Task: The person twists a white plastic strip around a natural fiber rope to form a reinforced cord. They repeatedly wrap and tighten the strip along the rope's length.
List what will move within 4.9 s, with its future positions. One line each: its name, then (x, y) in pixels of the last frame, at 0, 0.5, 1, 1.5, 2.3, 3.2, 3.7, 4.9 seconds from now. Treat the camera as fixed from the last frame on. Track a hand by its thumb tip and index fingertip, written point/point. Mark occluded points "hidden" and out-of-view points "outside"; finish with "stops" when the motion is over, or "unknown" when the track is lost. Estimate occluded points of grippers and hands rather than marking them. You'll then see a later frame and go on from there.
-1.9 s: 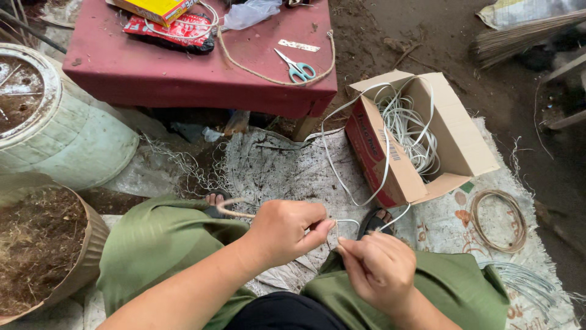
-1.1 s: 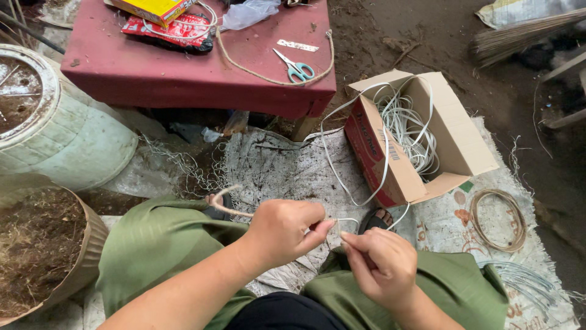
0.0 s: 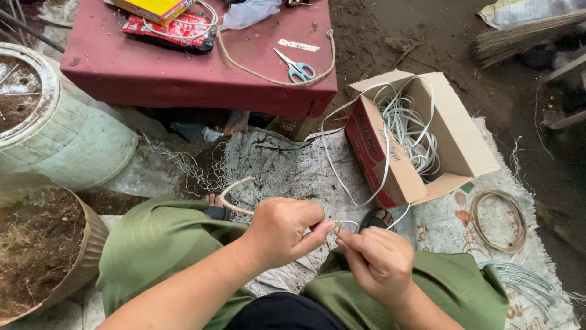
twine-wrapped white cord: (336, 225) (338, 232) (336, 240) (337, 221) (330, 230) (340, 247) (334, 229) (338, 230)
left hand: (330, 225)/(314, 228) (331, 233)/(315, 236) (333, 244)/(312, 242) (331, 222)/(323, 225) (332, 232)/(313, 231) (338, 253)/(315, 248) (329, 230)/(316, 234) (333, 233)/(327, 236)
right hand: (340, 242)/(343, 236) (337, 239)/(334, 236) (357, 234)/(360, 231) (342, 242)/(342, 234) (337, 255)/(342, 254) (357, 238)/(361, 238) (341, 244)/(340, 237) (342, 244)/(343, 238)

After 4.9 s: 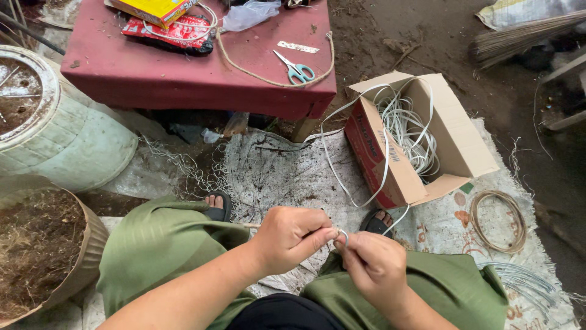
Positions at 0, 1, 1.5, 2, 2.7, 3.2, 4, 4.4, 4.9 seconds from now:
twine-wrapped white cord: (337, 231) (334, 230) (338, 248) (336, 226) (336, 234) (335, 229) (342, 235) stops
left hand: (332, 234)/(326, 237) (330, 232)/(319, 236) (335, 253)/(315, 249) (333, 224)/(325, 225) (335, 236)/(320, 241) (335, 228)/(324, 231) (338, 235)/(339, 227) (338, 244)/(334, 234) (334, 240)/(327, 237)
right hand: (341, 245)/(342, 239) (336, 249)/(332, 246) (360, 238)/(362, 235) (339, 246)/(341, 237) (343, 233)/(336, 227) (340, 236)/(343, 229) (345, 240)/(352, 247) stops

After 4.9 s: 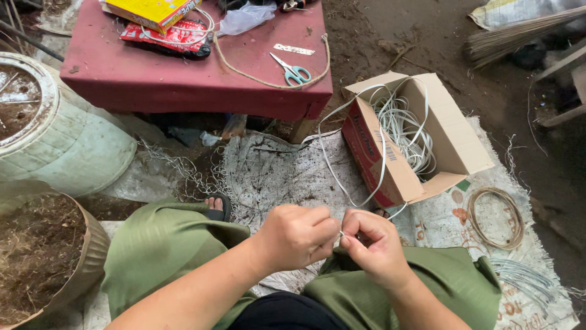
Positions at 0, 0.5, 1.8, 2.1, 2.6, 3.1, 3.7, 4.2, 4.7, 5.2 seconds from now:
twine-wrapped white cord: (341, 234) (332, 215) (350, 236) (353, 232) (345, 224) (342, 224) (333, 218) (337, 222) (339, 223) (343, 228)
left hand: (333, 237)/(327, 233) (327, 218)/(328, 220) (344, 244)/(340, 238) (345, 242)/(350, 231) (340, 230)/(341, 224) (333, 225)/(345, 224) (329, 216)/(325, 222) (335, 225)/(326, 227) (332, 225)/(329, 232) (338, 227)/(336, 237)
right hand: (343, 240)/(354, 244) (329, 242)/(333, 224) (356, 231)/(362, 231) (362, 231)/(365, 234) (345, 228)/(352, 232) (342, 231)/(342, 230) (335, 228)/(340, 229) (343, 228)/(344, 216) (345, 230)/(347, 225) (345, 236)/(356, 235)

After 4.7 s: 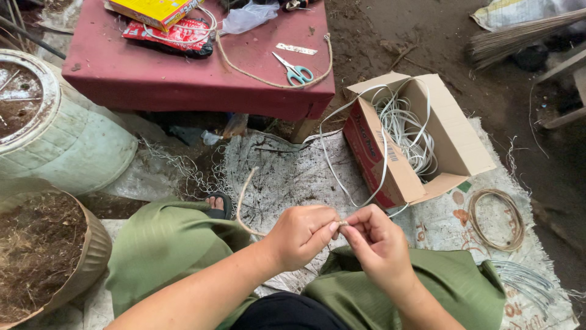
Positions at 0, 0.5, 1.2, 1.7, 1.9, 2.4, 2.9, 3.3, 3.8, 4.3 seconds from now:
twine-wrapped white cord: (341, 224) (345, 228) (346, 233) (347, 234) (344, 231) (341, 231) (328, 215) (328, 214) (318, 214) (346, 231)
left hand: (334, 225)/(330, 233) (339, 228)/(338, 237) (339, 237)/(333, 240) (343, 237)/(330, 239) (343, 235)/(328, 238) (333, 236)/(331, 236) (319, 216)/(323, 216) (322, 218)/(318, 216) (313, 218)/(304, 218) (345, 244)/(341, 232)
right hand: (346, 230)/(349, 226) (346, 236)/(357, 236) (354, 233)/(360, 233) (354, 234)/(350, 229) (354, 235)/(352, 228) (352, 235)/(351, 228) (426, 207)/(422, 202) (430, 214)/(429, 213) (406, 224)/(400, 225) (359, 235)/(360, 239)

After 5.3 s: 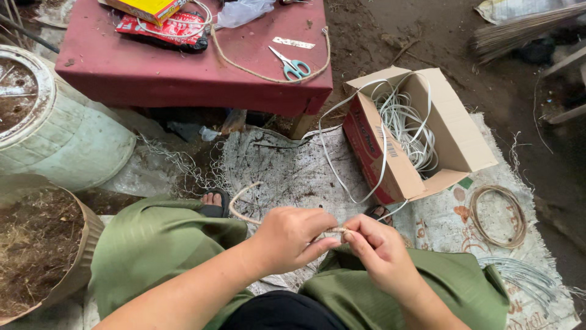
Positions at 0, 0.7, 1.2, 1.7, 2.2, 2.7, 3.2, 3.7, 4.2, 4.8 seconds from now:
twine-wrapped white cord: (335, 230) (337, 235) (340, 243) (333, 242) (336, 242) (339, 256) (338, 258) (339, 256) (340, 253) (341, 247)
left hand: (335, 242)/(329, 229) (331, 240)/(321, 236) (335, 248)/(321, 245) (330, 246)/(315, 246) (339, 252)/(311, 256) (333, 254)/(323, 262) (331, 253)/(308, 263) (334, 248)/(336, 266) (330, 241)/(308, 265) (333, 245)/(315, 265)
right hand: (349, 236)/(344, 242) (352, 241)/(346, 248) (349, 249)/(343, 256) (345, 250)/(344, 257) (341, 260)/(343, 256) (349, 261)/(345, 262) (343, 256)/(347, 258) (341, 253)/(347, 255) (347, 253)/(349, 255) (344, 243)/(345, 245)

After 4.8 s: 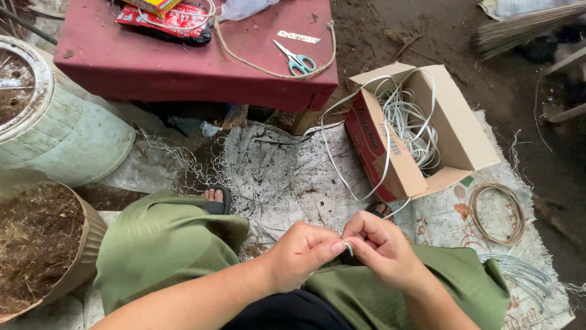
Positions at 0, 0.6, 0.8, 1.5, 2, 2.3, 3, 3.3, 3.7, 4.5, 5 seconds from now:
twine-wrapped white cord: (348, 247) (345, 241) (343, 232) (342, 232) (332, 223) (326, 212) (343, 217) (339, 211) (332, 217) (339, 223) (336, 224)
left hand: (341, 244)/(322, 264) (335, 235)/(322, 256) (338, 229)/(314, 248) (341, 231)/(339, 232) (327, 224)/(332, 229) (316, 213)/(315, 212) (336, 221)/(330, 215) (330, 214)/(324, 211) (334, 231)/(330, 215) (337, 231)/(331, 228) (334, 236)/(326, 227)
right hand: (351, 242)/(351, 243) (344, 236)/(340, 226) (371, 229)/(367, 214) (347, 236)/(352, 242) (362, 222)/(363, 237) (432, 208)/(426, 219) (426, 220)/(418, 229) (432, 218)/(423, 225) (427, 223)/(417, 230) (409, 222)/(405, 235) (405, 221)/(401, 233)

